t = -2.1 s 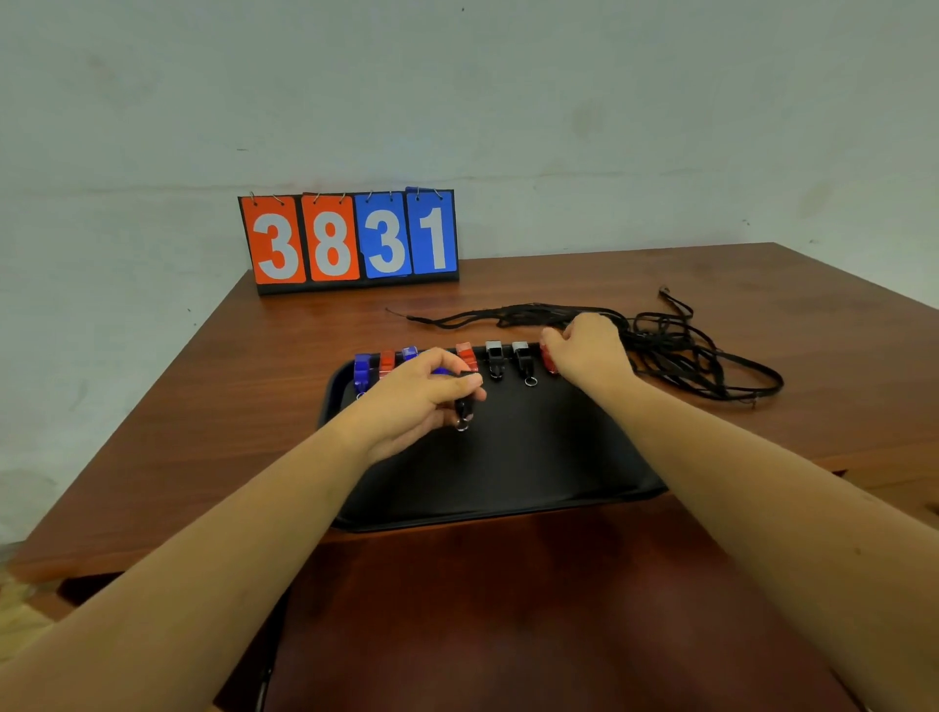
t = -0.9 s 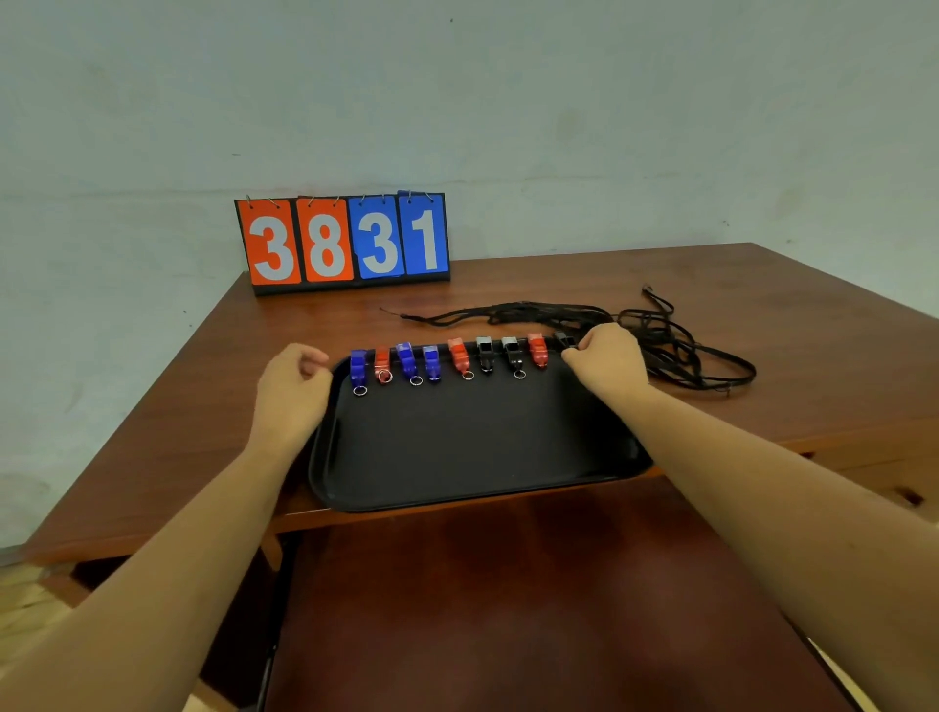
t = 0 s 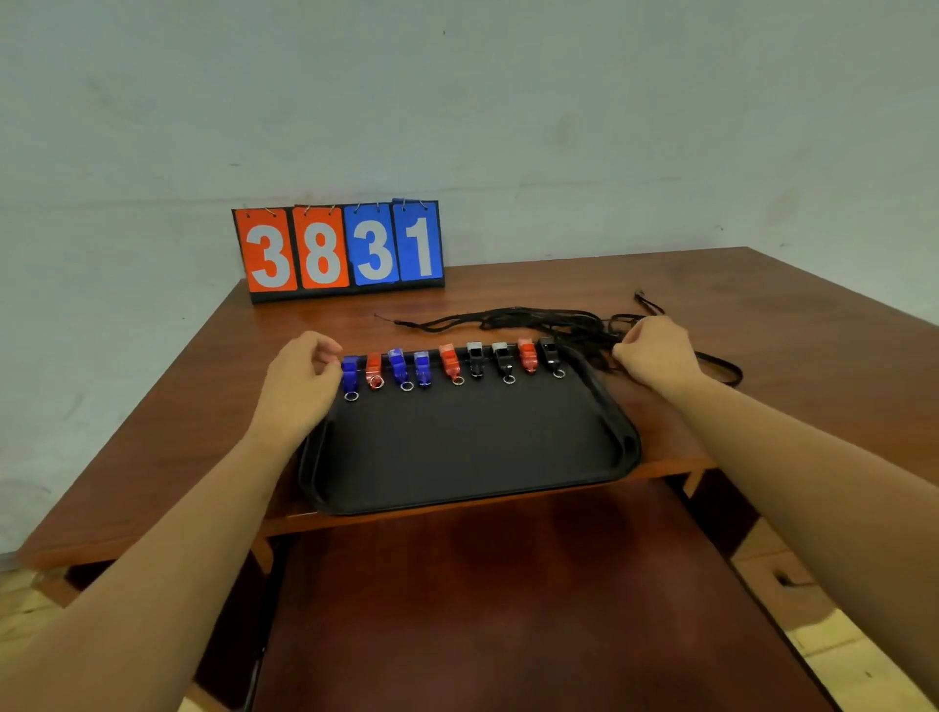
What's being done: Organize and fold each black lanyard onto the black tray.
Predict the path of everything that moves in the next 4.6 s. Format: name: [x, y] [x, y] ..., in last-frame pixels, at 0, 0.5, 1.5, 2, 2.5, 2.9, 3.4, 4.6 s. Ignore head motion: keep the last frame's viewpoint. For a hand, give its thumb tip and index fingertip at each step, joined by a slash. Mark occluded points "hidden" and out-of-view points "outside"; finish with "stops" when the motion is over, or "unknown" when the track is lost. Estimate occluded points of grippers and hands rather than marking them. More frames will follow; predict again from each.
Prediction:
black lanyard: hidden [660, 348] [679, 282] [678, 270] [640, 329] [655, 309] [574, 325] [474, 387]
left hand: [335, 361]/[342, 348] [555, 333]/[559, 341] [657, 266]/[664, 282] [658, 321]/[662, 338] [695, 284]/[672, 303] [650, 243]/[632, 296] [477, 295]/[499, 289] [349, 406]/[346, 405]
right hand: [621, 350]/[628, 365] [681, 316]/[678, 321] [717, 284]/[732, 279] [739, 237]/[730, 245] [701, 359]/[674, 318] [644, 321]/[632, 346] [643, 337]/[630, 356] [595, 371]/[593, 371]

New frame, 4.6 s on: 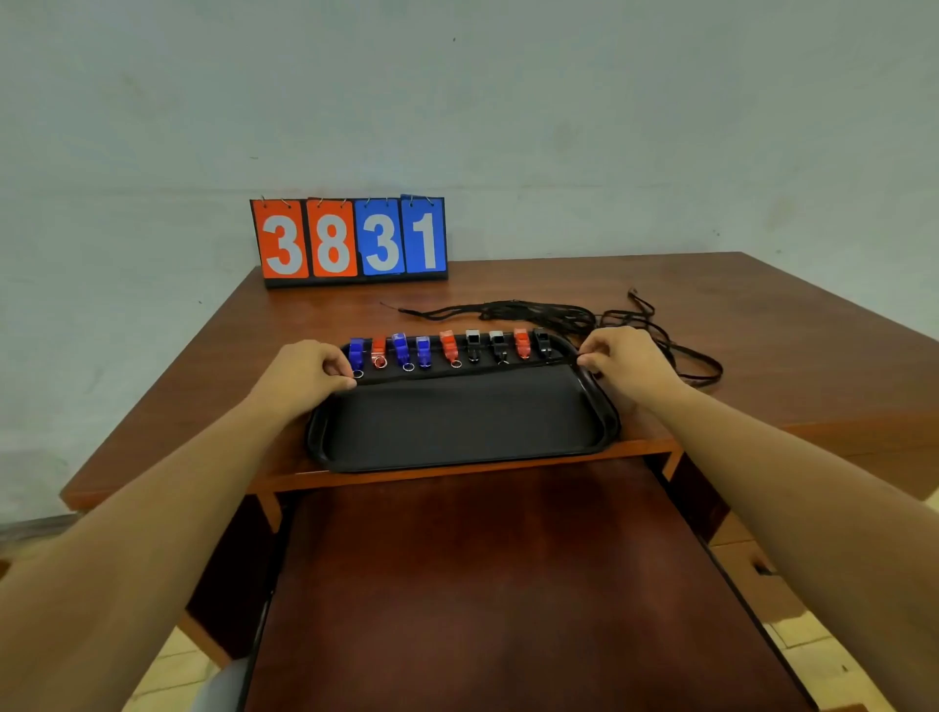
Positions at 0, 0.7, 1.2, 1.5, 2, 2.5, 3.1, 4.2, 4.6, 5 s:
black lanyard: [469, 370] [512, 375] stops
black lanyard: hidden hidden hidden hidden [669, 352] [633, 278] [631, 225] [516, 351] [479, 337] [486, 349]
left hand: [354, 382]/[352, 381] [384, 350]/[381, 350] [508, 395]/[510, 363] [507, 394]/[506, 369] [505, 395]/[505, 376] [513, 367]/[517, 350] [652, 273]/[651, 268] [531, 305]/[563, 322] [485, 269]/[503, 265] [486, 259]/[504, 250]
right hand: [581, 358]/[580, 358] [628, 355]/[621, 344] [687, 370]/[687, 387] [698, 340]/[701, 334] [633, 361]/[632, 362] [651, 228]/[645, 227] [673, 114]/[678, 117] [559, 276]/[549, 281] [560, 328]/[543, 323] [477, 328]/[475, 334]

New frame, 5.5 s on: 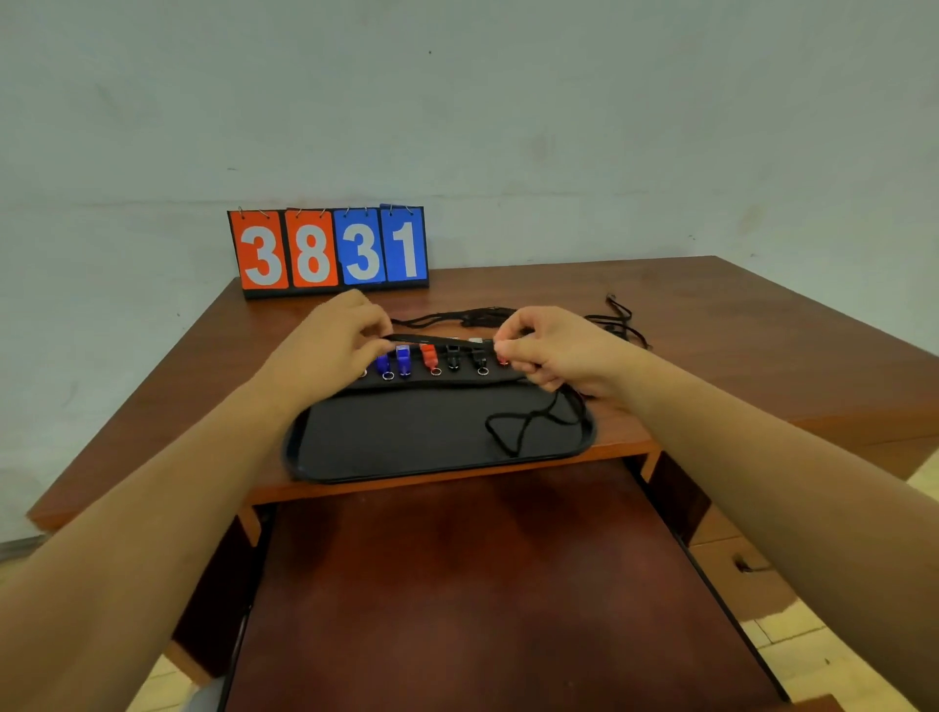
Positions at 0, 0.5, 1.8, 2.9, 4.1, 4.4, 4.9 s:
black lanyard: [477, 345] [446, 383] stops
black lanyard: hidden hidden hidden [649, 288] [619, 301] [600, 353] [489, 475]
left hand: [392, 345]/[391, 339] [325, 377]/[327, 385] [357, 367]/[359, 366] [473, 401]/[470, 373] [596, 310]/[612, 330] [580, 331]/[604, 343] [459, 397]/[439, 405]
right hand: [500, 346]/[495, 353] [549, 364]/[547, 376] [603, 357]/[596, 357] [655, 247]/[649, 243] [706, 271]/[697, 271] [638, 335]/[643, 337] [578, 394]/[550, 401]

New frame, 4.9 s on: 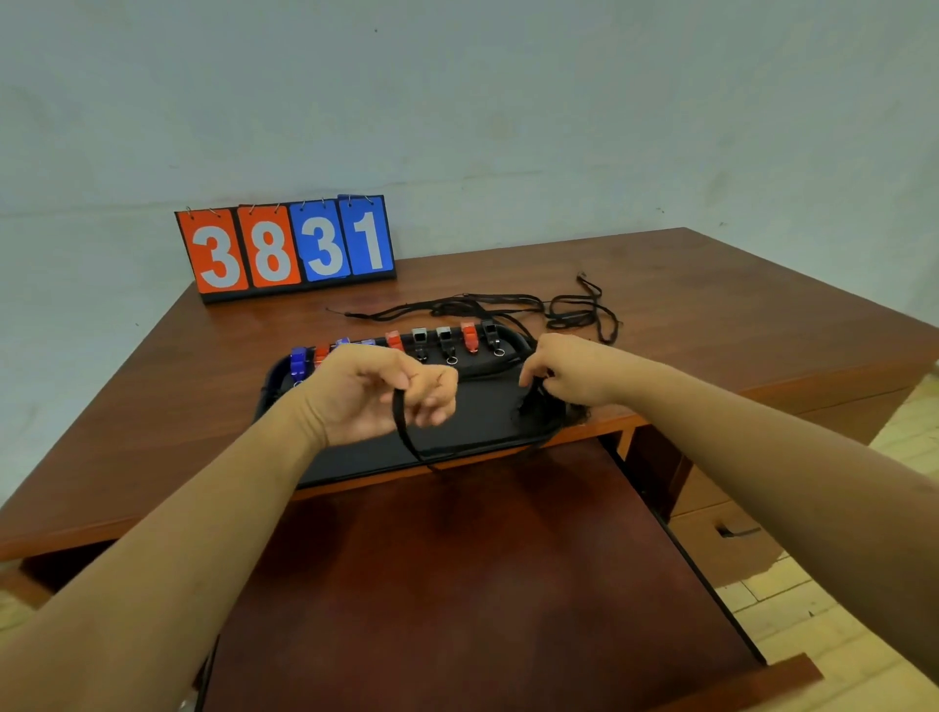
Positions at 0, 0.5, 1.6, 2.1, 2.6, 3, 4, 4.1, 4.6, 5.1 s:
black lanyard: [455, 467] [490, 491] [422, 382] [411, 396] [410, 391] [497, 369] stops
black lanyard: hidden hidden hidden hidden hidden hidden [632, 232] [666, 230] [678, 270] [596, 286]
left hand: [414, 390]/[395, 399] [439, 400]/[426, 430] [325, 403]/[330, 404] [288, 410]/[296, 401] [291, 406]/[286, 397] [371, 391]/[365, 382] [573, 271]/[562, 244] [601, 234]/[573, 185] [585, 249]/[593, 277] [453, 289]/[466, 281]
right hand: [547, 377]/[520, 386] [597, 297]/[590, 295] [530, 361]/[518, 372] [541, 370]/[538, 375] [531, 358]/[535, 362] [575, 368]/[581, 368] [664, 157]/[646, 164] [649, 143]/[634, 154] [600, 228]/[564, 246] [584, 294]/[573, 302]

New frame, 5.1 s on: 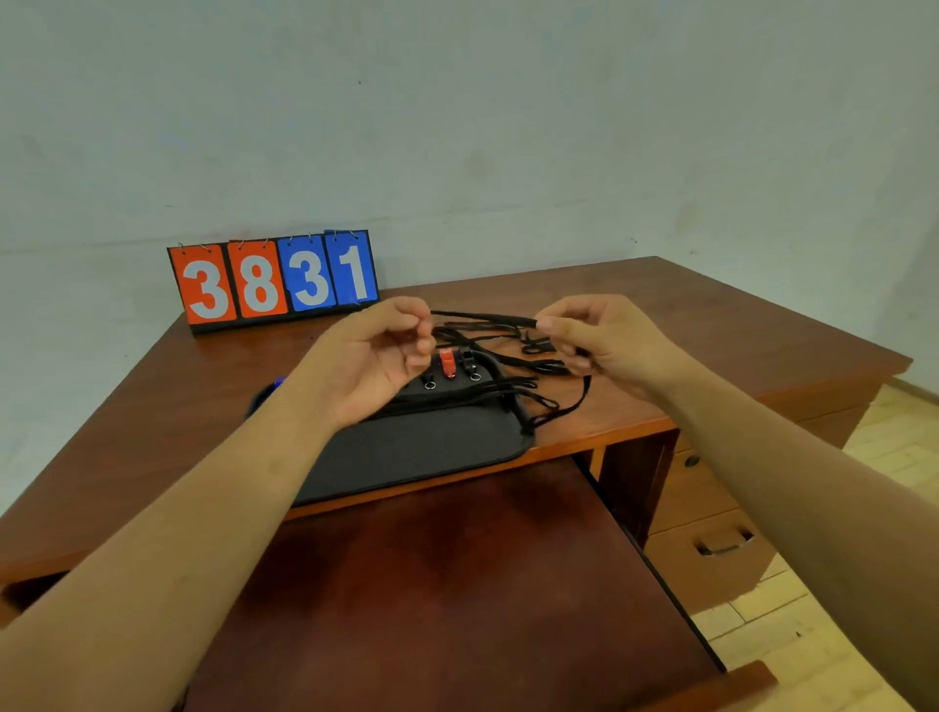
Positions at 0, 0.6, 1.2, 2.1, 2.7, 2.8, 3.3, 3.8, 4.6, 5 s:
black lanyard: [506, 320] [396, 415] [359, 423] [362, 435] [363, 423] stops
black lanyard: hidden hidden hidden [505, 363] [505, 363] [505, 363] [548, 338] [573, 307] [606, 370] [600, 372]
left hand: [419, 319]/[430, 312] [284, 422]/[312, 417] [238, 436]/[258, 437] [243, 441]/[242, 451] [290, 388]/[286, 387] [336, 378]/[337, 379] [451, 367]/[451, 374] [569, 310]/[557, 284] [573, 301]/[576, 311] [558, 315]/[566, 318]
right hand: [540, 322]/[531, 329] [510, 383]/[506, 391] [509, 381]/[504, 383] [504, 392]/[504, 395] [552, 366]/[542, 349] [559, 384]/[554, 361] [580, 328]/[578, 331] [570, 261]/[565, 264] [614, 250]/[602, 254] [572, 270]/[557, 261]

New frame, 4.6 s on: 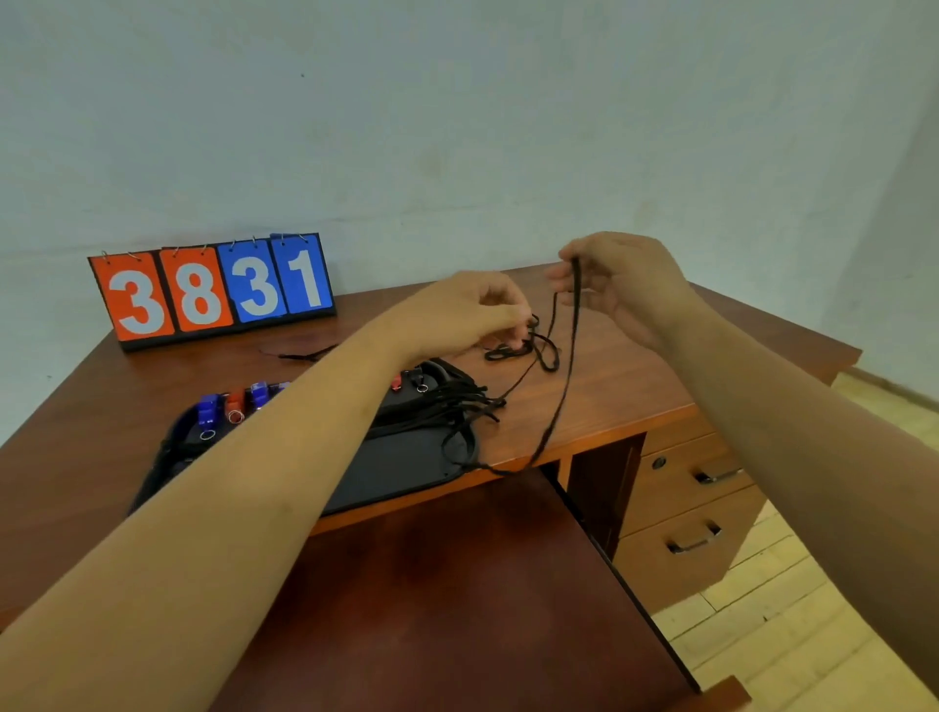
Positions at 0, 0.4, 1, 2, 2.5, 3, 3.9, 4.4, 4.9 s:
black lanyard: [566, 385] [558, 390] [557, 393] [434, 364] [350, 431] [332, 453] stops
black lanyard: hidden hidden hidden [397, 347] [397, 347] [397, 347] [397, 347] [369, 343] [392, 311]
left hand: [530, 309]/[533, 320] [515, 325]/[524, 328] [498, 339]/[516, 346] [359, 360]/[359, 378] [197, 444]/[210, 449] [186, 486]/[198, 462] [229, 414]/[226, 408] [311, 364]/[311, 350] [341, 275]/[341, 272]
right hand: [571, 253]/[560, 257] [527, 277]/[511, 267] [535, 305]/[520, 298] [507, 357]/[503, 368] [459, 403]/[463, 418] [456, 416]/[451, 416] [448, 362]/[444, 363] [431, 351]/[432, 351] [433, 317]/[433, 311]

